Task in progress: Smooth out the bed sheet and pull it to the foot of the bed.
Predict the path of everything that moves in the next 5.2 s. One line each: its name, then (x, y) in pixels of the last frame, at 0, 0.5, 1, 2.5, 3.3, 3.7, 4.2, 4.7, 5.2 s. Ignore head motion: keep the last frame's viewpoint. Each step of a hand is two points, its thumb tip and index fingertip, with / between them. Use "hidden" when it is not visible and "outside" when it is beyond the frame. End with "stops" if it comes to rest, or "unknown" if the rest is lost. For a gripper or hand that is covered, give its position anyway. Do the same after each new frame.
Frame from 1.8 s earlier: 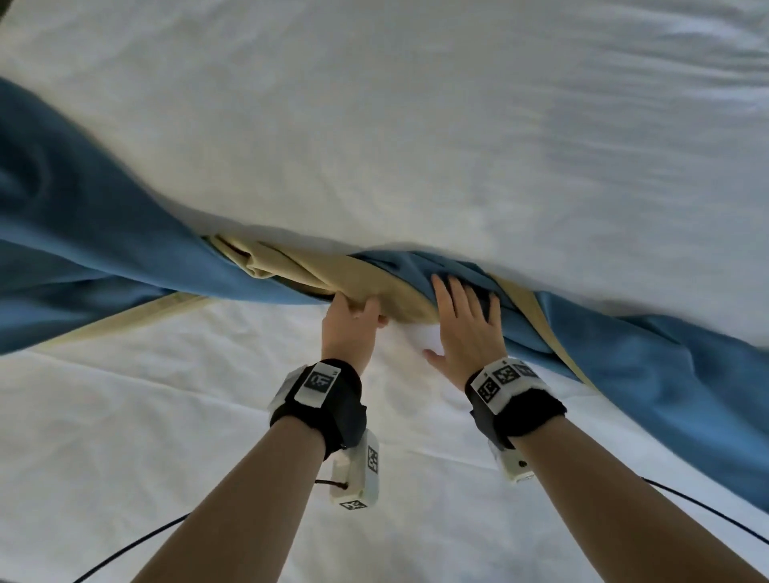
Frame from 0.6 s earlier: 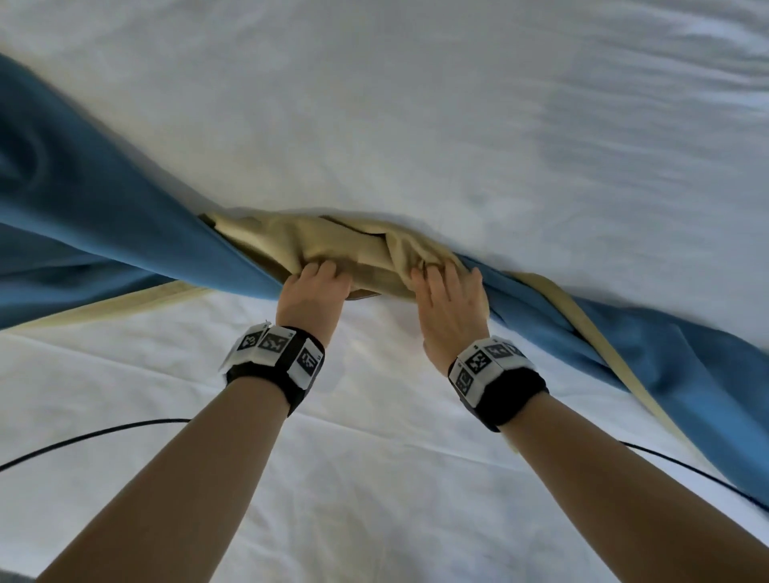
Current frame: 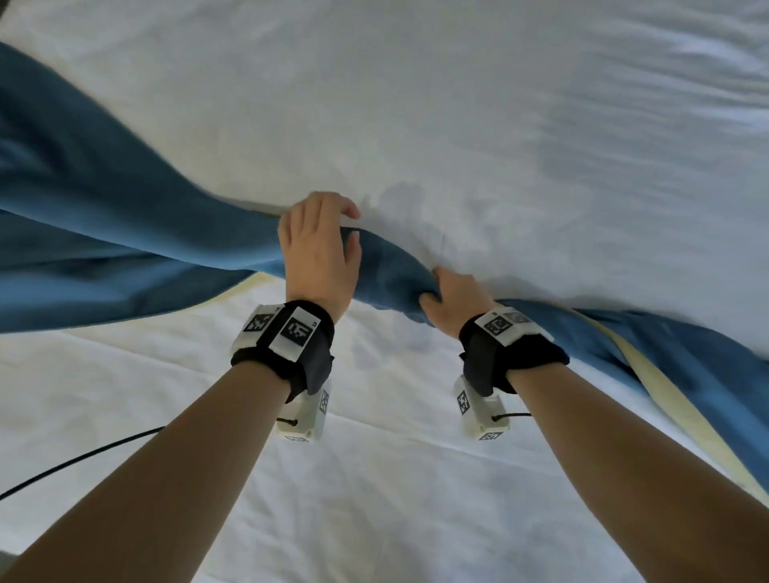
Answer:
blue and tan bed sheet: (384, 270) (383, 269) (365, 290) (498, 266) (497, 294) (537, 322) (559, 329) (595, 339) (560, 341)
left hand: (347, 235)/(349, 218) (370, 290)/(368, 290) (350, 373)/(347, 364) (520, 332)/(559, 286) (583, 329)/(575, 297) (660, 363)/(647, 360) (684, 363)/(651, 367) (755, 317)/(747, 307) (662, 425)/(648, 453)
right hand: (424, 295)/(431, 289) (445, 288)/(438, 300) (478, 254)/(479, 260) (599, 325)/(597, 306) (681, 370)/(699, 353) (723, 384)/(744, 366) (719, 387)/(720, 347) (759, 402)/(755, 387) (768, 361)/(758, 361)

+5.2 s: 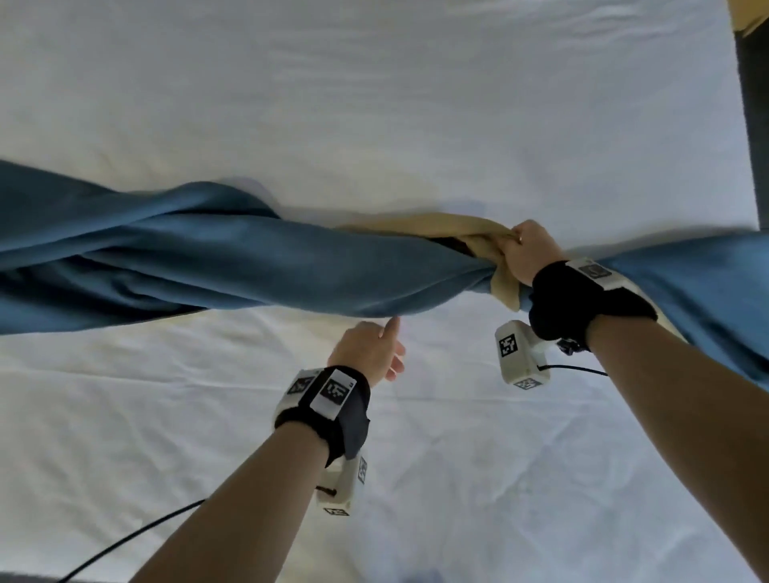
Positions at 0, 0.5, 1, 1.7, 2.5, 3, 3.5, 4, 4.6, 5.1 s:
blue and tan bed sheet: (312, 264) (313, 258) (312, 282) (307, 258) (305, 262) (291, 270) (365, 266) (470, 262) (521, 268) (545, 296)
left hand: (397, 320)/(400, 351) (378, 285)/(377, 279) (362, 352)/(360, 355) (381, 312)/(397, 303) (367, 333)/(368, 341) (479, 334)/(488, 339) (502, 338)/(554, 307) (557, 329)/(568, 285) (628, 324)/(664, 272) (685, 283)/(681, 272)
right hand: (502, 237)/(508, 241) (480, 265)/(481, 268) (545, 207)/(539, 204) (474, 258)/(471, 249) (488, 217)/(468, 203) (587, 330)/(593, 312) (643, 382)/(666, 313) (717, 313)/(702, 276) (766, 355)/(754, 322) outside

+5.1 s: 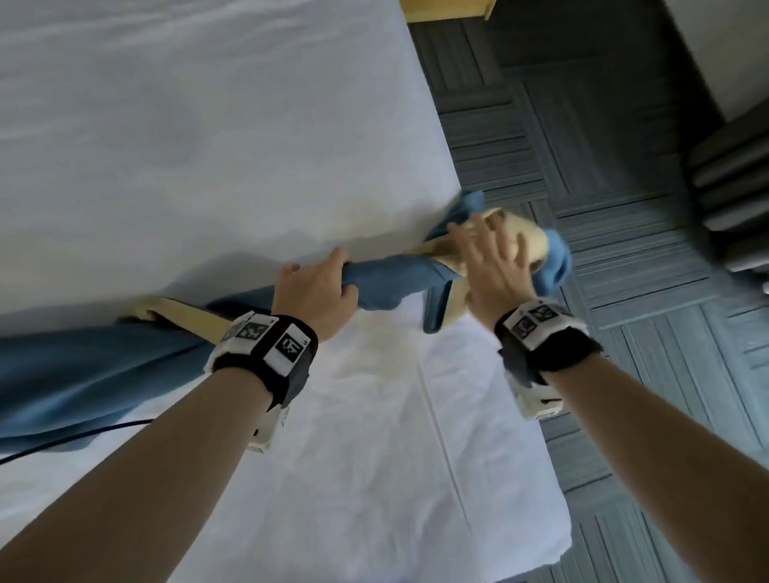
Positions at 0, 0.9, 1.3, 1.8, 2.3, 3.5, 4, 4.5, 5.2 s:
blue and tan bed sheet: (198, 337) (300, 327) (291, 335) (294, 319) (343, 304) (313, 295) (342, 279) (357, 266) (363, 250)
left hand: (341, 281)/(343, 269) (397, 329)/(390, 329) (448, 314)/(446, 319) (423, 306)/(420, 300) (459, 264)/(441, 288) (426, 255)/(420, 260) (468, 248)/(454, 267) (518, 235)/(471, 231) (466, 227)/(444, 250)
right hand: (480, 282)/(455, 222) (491, 298)/(477, 243) (473, 282)/(448, 274) (498, 252)/(506, 248) (577, 187)/(567, 180) (472, 216)/(450, 214) (476, 233)/(454, 234) (467, 247)/(464, 240) (464, 199)/(450, 208)

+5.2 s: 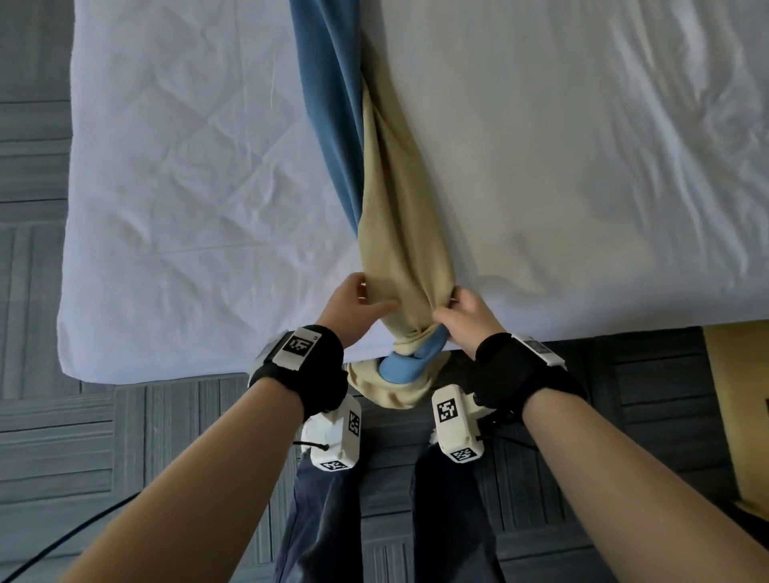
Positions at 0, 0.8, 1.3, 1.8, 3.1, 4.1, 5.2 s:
blue and tan bed sheet: (379, 180) (387, 188) (382, 195) (383, 199) (350, 227) (347, 247) (445, 217)
left hand: (395, 301)/(379, 283) (415, 318)/(418, 312) (429, 337)/(423, 329) (411, 302)/(413, 314) (310, 328)/(301, 330) (277, 388)/(265, 383) (413, 328)/(413, 312)
right hand: (432, 313)/(425, 300) (441, 297)/(443, 305) (416, 318)/(423, 309) (441, 335)/(426, 314) (430, 366)/(440, 356) (417, 378)/(459, 350) (476, 341)/(467, 330)

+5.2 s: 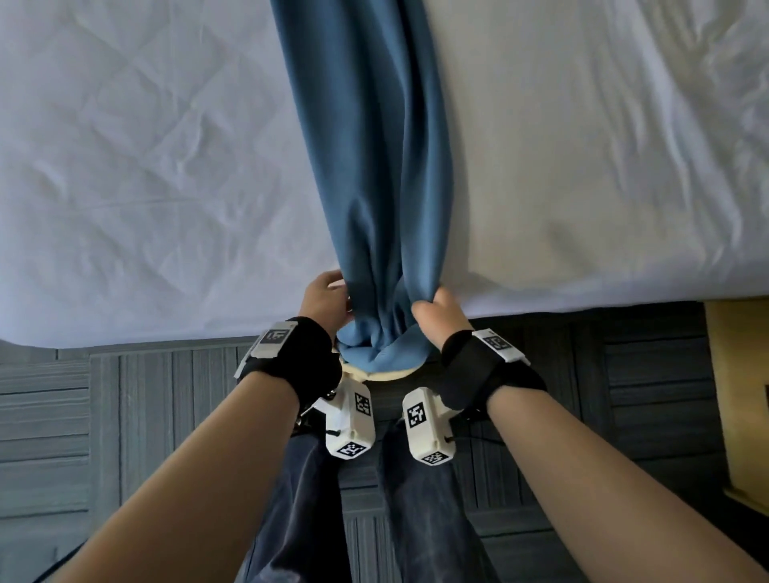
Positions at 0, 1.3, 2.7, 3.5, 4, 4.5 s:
blue and tan bed sheet: (384, 168) (304, 141) (322, 175) (305, 179) (299, 195) (301, 163)
left hand: (352, 293)/(355, 278) (301, 291)/(298, 282) (231, 298)/(228, 298) (160, 328)/(152, 342) (125, 339)/(117, 349) (154, 361)/(138, 335)
right hand: (417, 308)/(411, 297) (301, 285)/(306, 287) (435, 334)/(433, 318) (457, 358)/(473, 352) (504, 340)/(513, 327) (483, 343)/(496, 316)

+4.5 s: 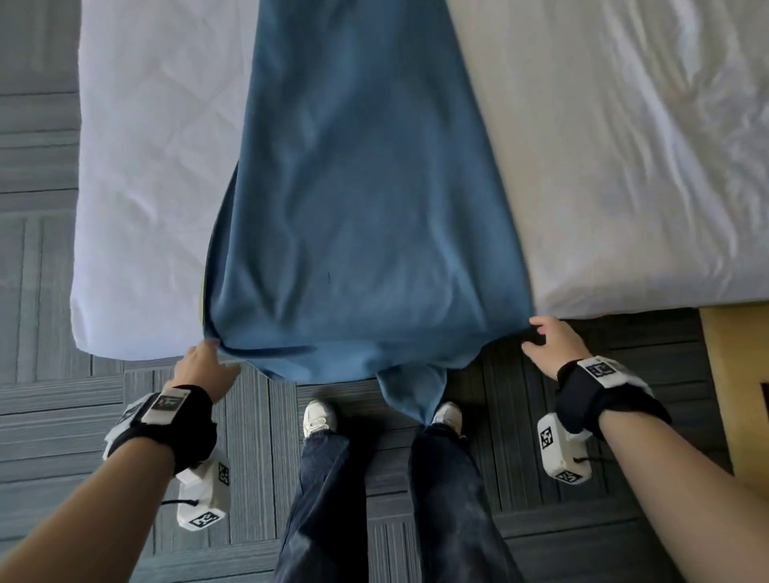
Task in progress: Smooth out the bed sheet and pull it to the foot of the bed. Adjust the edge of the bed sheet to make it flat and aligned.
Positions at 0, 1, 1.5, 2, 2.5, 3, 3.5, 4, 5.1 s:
blue and tan bed sheet: (367, 192) (355, 168) (332, 150) (344, 159) (353, 160) (353, 151) (350, 144) (351, 156) (340, 146)
left hand: (233, 368)/(215, 345) (212, 267)/(217, 256) (232, 249)/(217, 251) (133, 220)/(132, 229) (201, 298)/(199, 299) (198, 292)/(190, 287) (172, 258)/(170, 265) (172, 289)/(173, 306) (194, 272)/(191, 256)
right hand: (526, 345)/(534, 322) (466, 256)/(462, 278) (405, 270)/(405, 270) (577, 200)/(580, 206) (524, 295)/(533, 301) (575, 272)/(573, 266) (569, 231)/(574, 230) (558, 278)/(562, 290) (471, 248)/(474, 206)

